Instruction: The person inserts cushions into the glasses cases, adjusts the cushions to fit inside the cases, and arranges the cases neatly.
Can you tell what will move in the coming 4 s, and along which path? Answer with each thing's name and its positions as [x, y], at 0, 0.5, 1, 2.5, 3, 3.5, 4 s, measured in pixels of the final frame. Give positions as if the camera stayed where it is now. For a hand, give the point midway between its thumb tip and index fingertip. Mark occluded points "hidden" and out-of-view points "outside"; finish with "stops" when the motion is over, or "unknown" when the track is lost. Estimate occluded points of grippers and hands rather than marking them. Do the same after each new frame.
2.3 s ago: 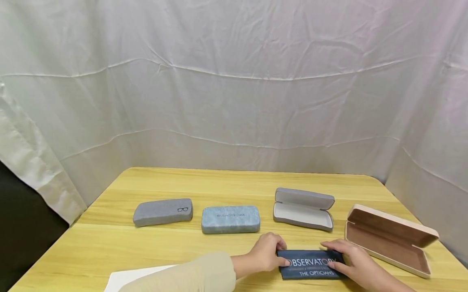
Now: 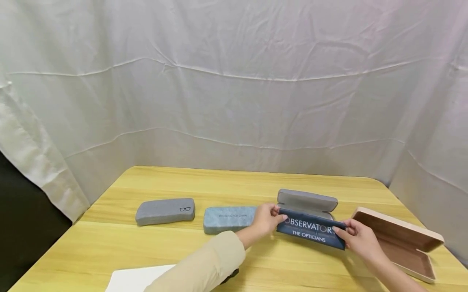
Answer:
navy cloth with Observatory lettering: [312, 229] [308, 214] [307, 212] [306, 215] [306, 215] [306, 216] [306, 220]
left hand: [285, 216] [285, 204] [285, 203] [282, 207] [282, 205] [287, 210] [288, 214]
right hand: [335, 228] [333, 214] [333, 212] [331, 220] [333, 217] [331, 213] [334, 218]

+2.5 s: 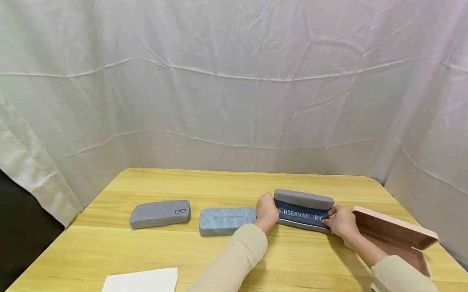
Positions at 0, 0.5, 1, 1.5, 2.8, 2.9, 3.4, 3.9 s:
navy cloth with Observatory lettering: [302, 215] [302, 215] [302, 216] [302, 220] [304, 237] [303, 238] stops
gray glasses case: [303, 208] [303, 208] [303, 209] [303, 213] [304, 230] stops
left hand: [279, 207] [278, 205] [284, 210] [285, 214] [283, 233] [282, 234] [278, 234] [278, 230]
right hand: [327, 219] [329, 217] [328, 212] [330, 217] [335, 233] [334, 234] [334, 224] [324, 211]

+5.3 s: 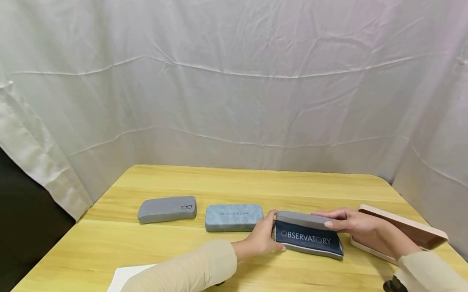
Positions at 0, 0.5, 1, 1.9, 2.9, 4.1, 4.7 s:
left hand: [284, 230] [284, 231] [284, 231] [284, 231] [283, 226] [226, 232] [191, 236]
right hand: [319, 220] [320, 225] [321, 231] [318, 243] [315, 238] [269, 241] [234, 240]

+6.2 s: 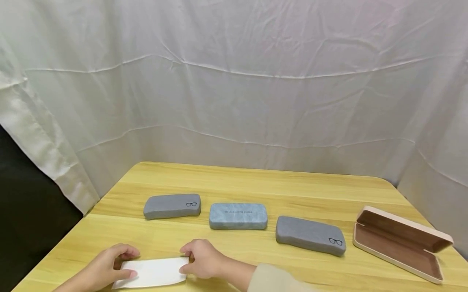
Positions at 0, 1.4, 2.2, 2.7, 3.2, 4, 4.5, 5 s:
white cloth: [152, 273] [165, 253] [193, 236] [212, 224] [243, 220] [282, 220] [304, 219] [328, 222]
left hand: [141, 264] [151, 252] [178, 235] [197, 223] [227, 217] [262, 213] [283, 212] [305, 214]
right hand: [181, 262] [193, 246] [221, 227] [238, 220] [268, 218] [306, 219] [330, 221] [353, 227]

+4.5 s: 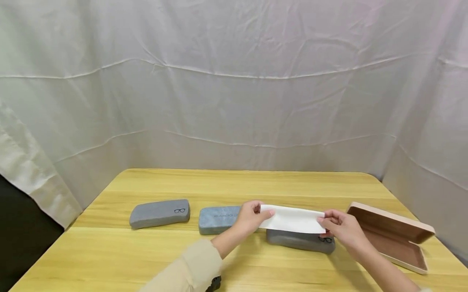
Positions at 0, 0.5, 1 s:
white cloth: [292, 219] [315, 221] hidden
left hand: [272, 213] [294, 214] unknown
right hand: [319, 220] [341, 223] unknown

